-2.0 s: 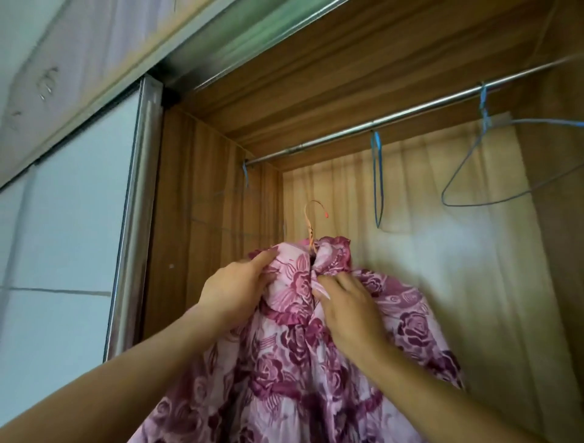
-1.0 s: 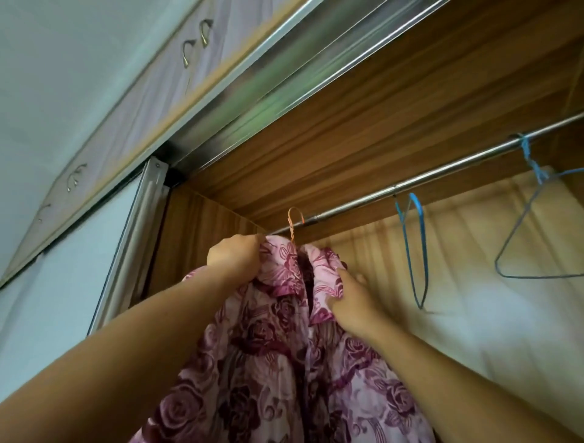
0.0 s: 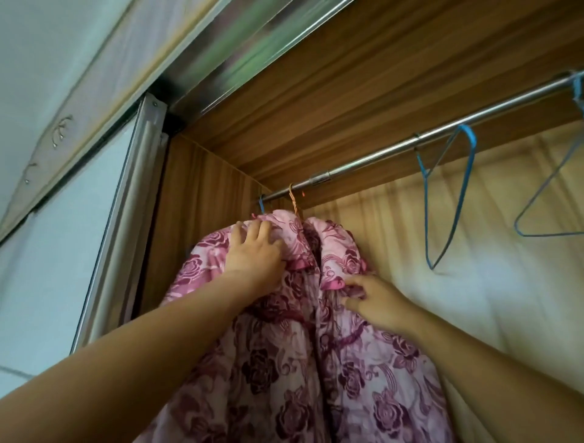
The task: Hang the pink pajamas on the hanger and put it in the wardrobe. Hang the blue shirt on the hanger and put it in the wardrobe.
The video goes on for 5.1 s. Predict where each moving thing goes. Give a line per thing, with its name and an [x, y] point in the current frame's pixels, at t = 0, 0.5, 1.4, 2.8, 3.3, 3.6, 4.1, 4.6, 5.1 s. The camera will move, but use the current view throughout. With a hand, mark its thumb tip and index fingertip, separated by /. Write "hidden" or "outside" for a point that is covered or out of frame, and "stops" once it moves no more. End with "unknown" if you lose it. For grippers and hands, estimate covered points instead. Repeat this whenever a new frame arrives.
pink floral pajama top: [297, 343] [301, 377] [301, 377] hidden hidden hidden hidden hidden hidden
left hand: [285, 262]/[281, 241] [350, 396]/[336, 390] unknown
right hand: [341, 300]/[341, 282] [427, 411]/[427, 394] unknown

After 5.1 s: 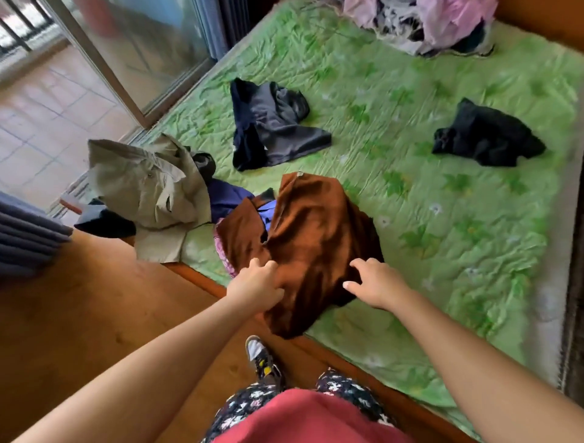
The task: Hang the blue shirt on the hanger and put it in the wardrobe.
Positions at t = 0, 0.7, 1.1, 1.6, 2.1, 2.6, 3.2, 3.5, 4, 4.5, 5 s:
brown garment: [306, 247] [306, 243] [307, 242] [332, 220] [412, 98] [396, 154] stops
blue shirt: [233, 198] [233, 198] [233, 198] [233, 198] [233, 198] [233, 198] [291, 213] [291, 218] [287, 223] [289, 223] [295, 214]
left hand: [281, 288]/[273, 276] [303, 274]/[287, 238] [313, 268]/[311, 245] [351, 129]/[369, 119] [397, 59]/[401, 45] [327, 169]/[326, 159] [296, 217]/[301, 209] [294, 215]/[298, 214] [289, 237]/[293, 241] [287, 229]/[281, 230] [292, 199]/[303, 194]
right hand: [344, 281]/[353, 263] [335, 268]/[343, 263] [339, 230]/[336, 222] [345, 174]/[353, 152] outside [402, 167]/[407, 155] [329, 233]/[327, 225] [326, 208]/[328, 207] [300, 218]/[307, 216] [302, 222]/[305, 231] [340, 184]/[338, 183]

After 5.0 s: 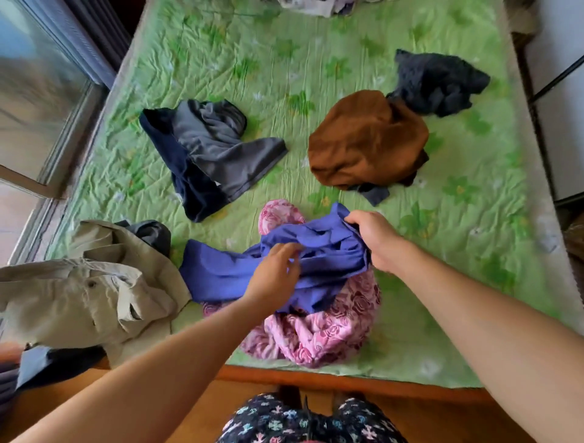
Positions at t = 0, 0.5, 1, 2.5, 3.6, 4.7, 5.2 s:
blue shirt: [292, 260] [358, 278] [550, 306] hidden hidden hidden hidden
left hand: [293, 261]/[301, 247] [369, 197]/[369, 185] [330, 116]/[342, 119] unknown
right hand: [344, 223]/[346, 228] [455, 134]/[444, 137] outside outside unknown

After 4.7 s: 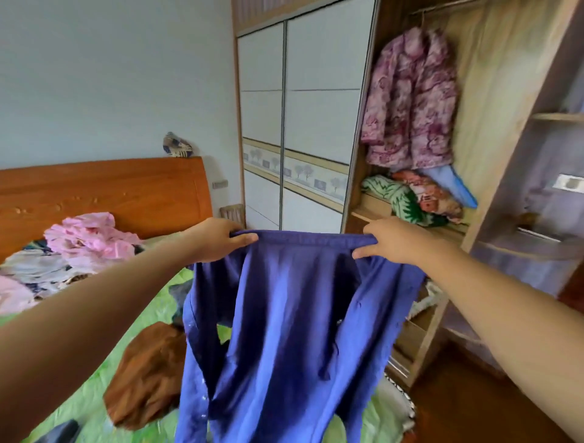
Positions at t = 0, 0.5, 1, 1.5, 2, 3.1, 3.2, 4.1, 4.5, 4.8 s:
blue shirt: [292, 333] [527, 341] [544, 295] [477, 254] [443, 231] [415, 196] [414, 190] [435, 145] [438, 126] [431, 152]
left hand: [257, 235]/[240, 246] [435, 234]/[403, 246] [466, 216]/[436, 226] [431, 203]/[412, 212] [411, 190]/[397, 201] [400, 168]/[390, 176] [402, 165]/[393, 172] [434, 114]/[423, 120] [439, 92]/[430, 98] [426, 128]/[421, 131]
right hand: [348, 255]/[379, 246] [552, 250]/outside [559, 227]/outside [494, 203]/[511, 212] [456, 191]/[459, 194] [440, 172]/[436, 176] [444, 169]/[441, 173] [479, 118]/[479, 123] [485, 93]/[486, 100] [465, 133]/[467, 137]

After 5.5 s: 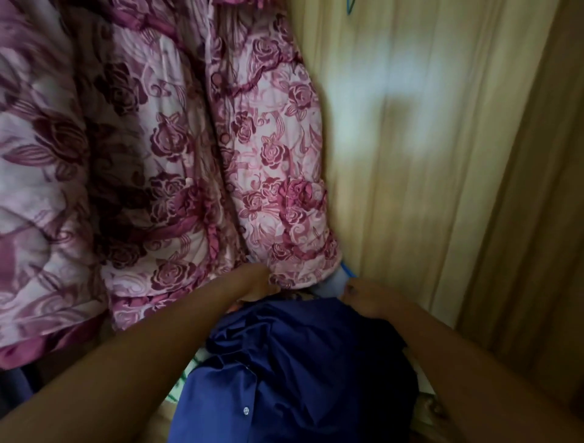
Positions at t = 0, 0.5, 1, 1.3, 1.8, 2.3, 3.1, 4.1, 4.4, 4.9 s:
blue shirt: [297, 375] [293, 295] hidden hidden hidden hidden [297, 392] [315, 385] [318, 387] [309, 375]
blue wire hanger: outside outside outside outside outside [327, 118] [239, 295] [262, 285] [285, 282] [283, 269]
left hand: [281, 286]/[272, 277] [313, 107]/[303, 113] outside outside outside [278, 67]/[299, 88] [272, 254]/[274, 269] [287, 245]/[299, 248] [309, 245]/[319, 237] [304, 226]/[307, 235]
right hand: [340, 293]/[348, 300] [383, 92]/[401, 101] outside outside outside outside [335, 342]/[345, 321] [382, 229]/[396, 239] [326, 226]/[331, 233] [325, 224]/[342, 236]

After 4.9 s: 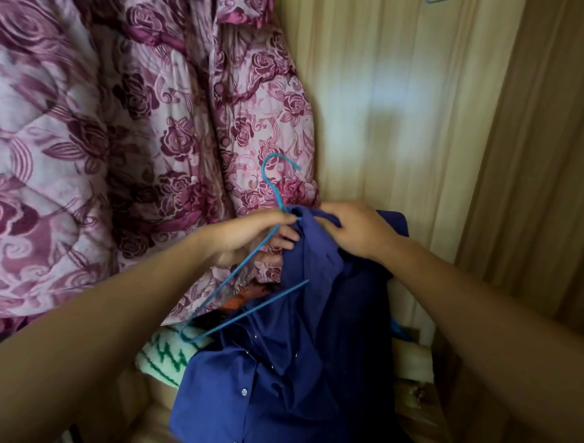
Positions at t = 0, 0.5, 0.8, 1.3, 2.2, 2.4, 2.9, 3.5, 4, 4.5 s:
blue shirt: [301, 343] [315, 324] [325, 312] [343, 296] [332, 233] [324, 219] [285, 193] [292, 159] [278, 101] [238, 34]
blue wire hanger: [278, 260] [301, 210] [330, 211] [363, 222] [353, 141] [348, 121] [294, 108] [310, 64] outside outside
left hand: [297, 220]/[300, 229] [302, 289]/[308, 283] [282, 260]/[294, 261] [243, 198]/[247, 204] [300, 119]/[287, 119] [310, 96]/[295, 95] [299, 57]/[285, 49] [259, 41]/[243, 23] outside outside
right hand: [316, 219]/[330, 229] [336, 167]/[356, 183] [367, 172]/[379, 190] [399, 182]/[415, 199] [403, 108]/[410, 133] [388, 94]/[386, 106] [371, 114]/[367, 105] [358, 31]/[368, 46] outside outside

